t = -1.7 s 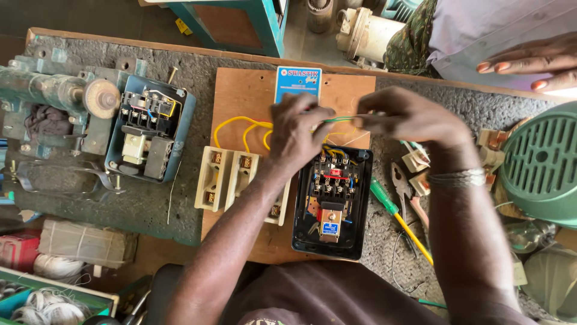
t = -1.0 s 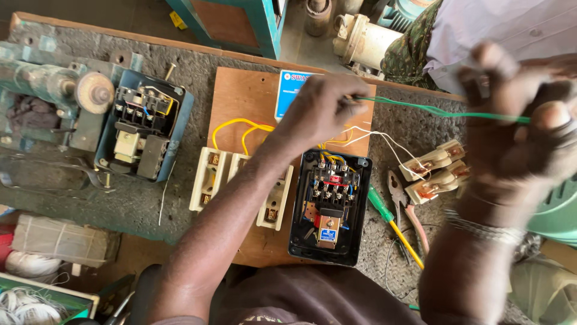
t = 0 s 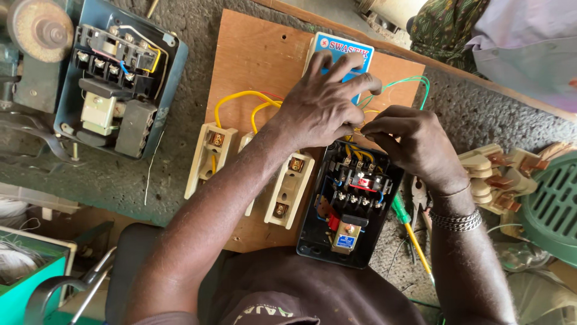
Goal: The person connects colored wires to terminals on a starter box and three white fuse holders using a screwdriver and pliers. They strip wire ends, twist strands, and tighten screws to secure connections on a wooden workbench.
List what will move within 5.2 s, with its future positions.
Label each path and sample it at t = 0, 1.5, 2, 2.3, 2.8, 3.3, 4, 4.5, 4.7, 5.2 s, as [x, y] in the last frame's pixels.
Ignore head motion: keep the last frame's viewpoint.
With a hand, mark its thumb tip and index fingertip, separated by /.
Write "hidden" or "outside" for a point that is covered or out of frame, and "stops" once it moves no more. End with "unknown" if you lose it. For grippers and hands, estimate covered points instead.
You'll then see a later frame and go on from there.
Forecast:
thin green wire: [408, 80] [400, 98] [400, 100] [349, 127] [353, 137] [367, 147] [382, 126] [375, 127] [411, 128] [375, 141]
left hand: [342, 131]/[343, 127] [320, 134]/[336, 128] [321, 174]/[323, 168] [342, 157]/[335, 126] [344, 156]/[342, 142] [344, 149]/[341, 143] [343, 156]/[341, 153] [345, 166]/[343, 155] [356, 178]/[356, 172] [344, 170]/[341, 162]
right hand: [371, 136]/[370, 132] [362, 143]/[353, 133] [363, 142]/[341, 133] [368, 129]/[358, 133] [378, 141]/[358, 140] [357, 153]/[356, 141] [359, 159]/[354, 149] [361, 155]/[360, 154] [366, 167]/[357, 164] [360, 162]/[362, 159]

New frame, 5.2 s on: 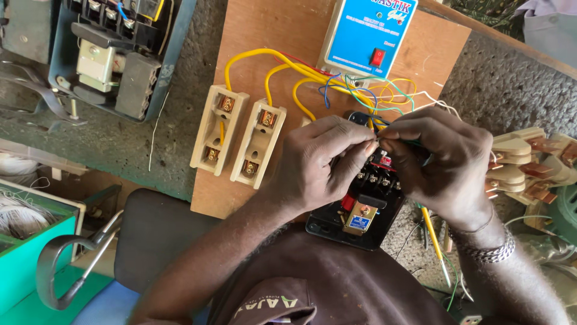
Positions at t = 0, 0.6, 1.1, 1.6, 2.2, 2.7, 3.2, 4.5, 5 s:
thin green wire: [411, 113] [409, 111] [414, 159] [404, 134] [430, 147] [427, 64] [434, 30] [432, 31] [431, 26]
left hand: [372, 144]/[370, 135] [363, 147]/[358, 149] [367, 160]/[365, 149] [360, 179]/[357, 151] [345, 164]/[343, 182] [362, 117]/[355, 117] [358, 99]/[377, 89] [368, 117]/[354, 126] [365, 114]/[356, 121]
right hand: [388, 137]/[392, 133] [379, 147]/[385, 142] [382, 150]/[383, 148] [383, 150]/[386, 150] [367, 185]/[367, 185] [452, 85]/[426, 80] [420, 102]/[401, 91] [404, 99]/[391, 92] [391, 104]/[377, 97]

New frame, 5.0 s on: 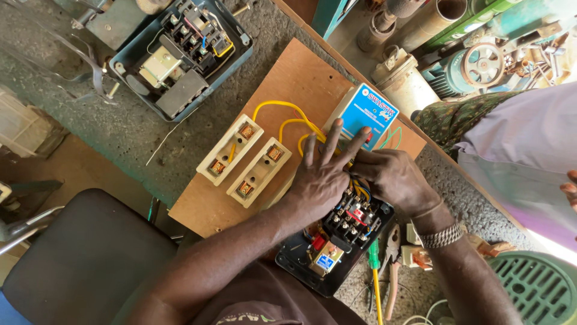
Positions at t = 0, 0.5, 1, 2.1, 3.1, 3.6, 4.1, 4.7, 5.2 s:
thin green wire: [395, 135] [394, 133] [398, 135] [393, 137] [403, 145] [367, 158] [370, 159] [359, 165] [342, 183]
left hand: [337, 182]/[329, 186] [343, 179]/[332, 184] [344, 176]/[338, 177] [346, 172]/[338, 176] [343, 167]/[340, 175] [342, 167]/[338, 179] [346, 168]/[340, 180] [334, 176]/[334, 178] [318, 201]/[311, 199]
right hand: [359, 179]/[350, 171] [363, 176]/[358, 170] [373, 180]/[361, 170] [373, 175]/[362, 170] [372, 177]/[360, 171] [370, 177]/[369, 171] [375, 176]/[374, 171] [362, 166]/[363, 159] [416, 179]/[417, 169]

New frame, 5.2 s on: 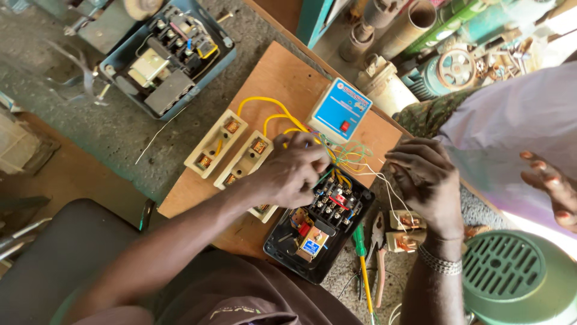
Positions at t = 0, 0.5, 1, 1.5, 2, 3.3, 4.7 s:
thin green wire: [325, 177] [280, 206] [288, 226] [291, 218] [289, 207] [301, 206] [289, 195]
left hand: [303, 195]/[296, 193] [228, 244]/[224, 244] [236, 282]/[230, 279] [277, 262]/[282, 252] [261, 247]/[269, 242] [244, 143]/[247, 144] [270, 246]/[271, 245]
right hand: [391, 167]/[390, 157] [398, 196]/[395, 197] [324, 247]/[324, 237] [276, 274]/[297, 252] [343, 297]/[330, 287] [273, 253]/[274, 254] [283, 259]/[290, 257]

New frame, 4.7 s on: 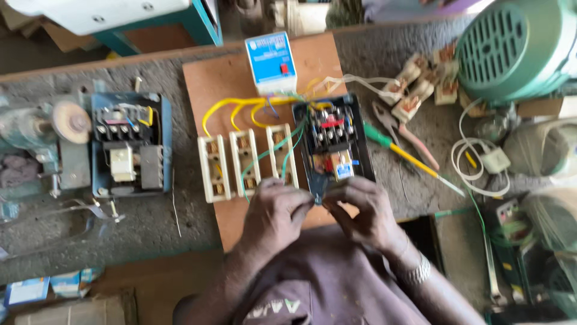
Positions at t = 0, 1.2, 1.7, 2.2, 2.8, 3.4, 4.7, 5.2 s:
thin green wire: [287, 158] [294, 160] [294, 161] [297, 155] [298, 157] [288, 153] [291, 140] [291, 140]
green-handled screwdriver with yellow shaft: [412, 160] [412, 160] [412, 160] [412, 160] [412, 160] [408, 155] [395, 149] [383, 141]
left hand: [310, 205]/[309, 203] [322, 206]/[316, 203] [321, 205]/[317, 202] [318, 202]/[317, 197] [322, 204]/[321, 202] [302, 223]/[296, 216] [327, 174]/[323, 170] [323, 174]/[321, 169]
right hand: [326, 203]/[328, 197] [331, 196]/[331, 191] [332, 195]/[333, 190] [339, 197]/[334, 193] [337, 197]/[335, 198] [386, 143]/[386, 133] [387, 144]/[485, 129] [386, 137]/[449, 109]

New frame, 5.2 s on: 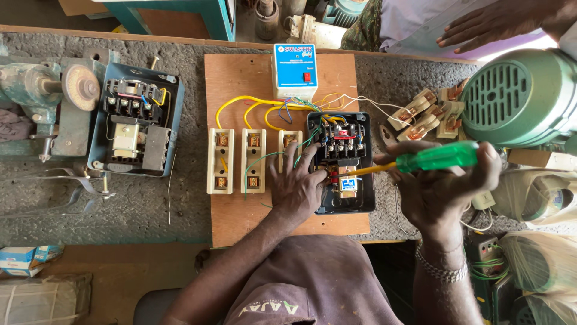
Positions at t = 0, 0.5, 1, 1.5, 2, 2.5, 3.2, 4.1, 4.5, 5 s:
green-handled screwdriver with yellow shaft: [401, 165] [392, 145] [394, 146] [392, 155] [388, 159] [385, 155] [427, 119] [397, 128] [392, 113] [374, 105]
right hand: [397, 162]/[469, 146] [390, 142]/[460, 101] [393, 146]/[464, 114] [383, 155]/[457, 127] [393, 150]/[451, 142] [390, 150]/[452, 118] [445, 112]/[565, 113] [404, 127]/[474, 116] [465, 81]/[467, 71] [400, 62]/[420, 34]

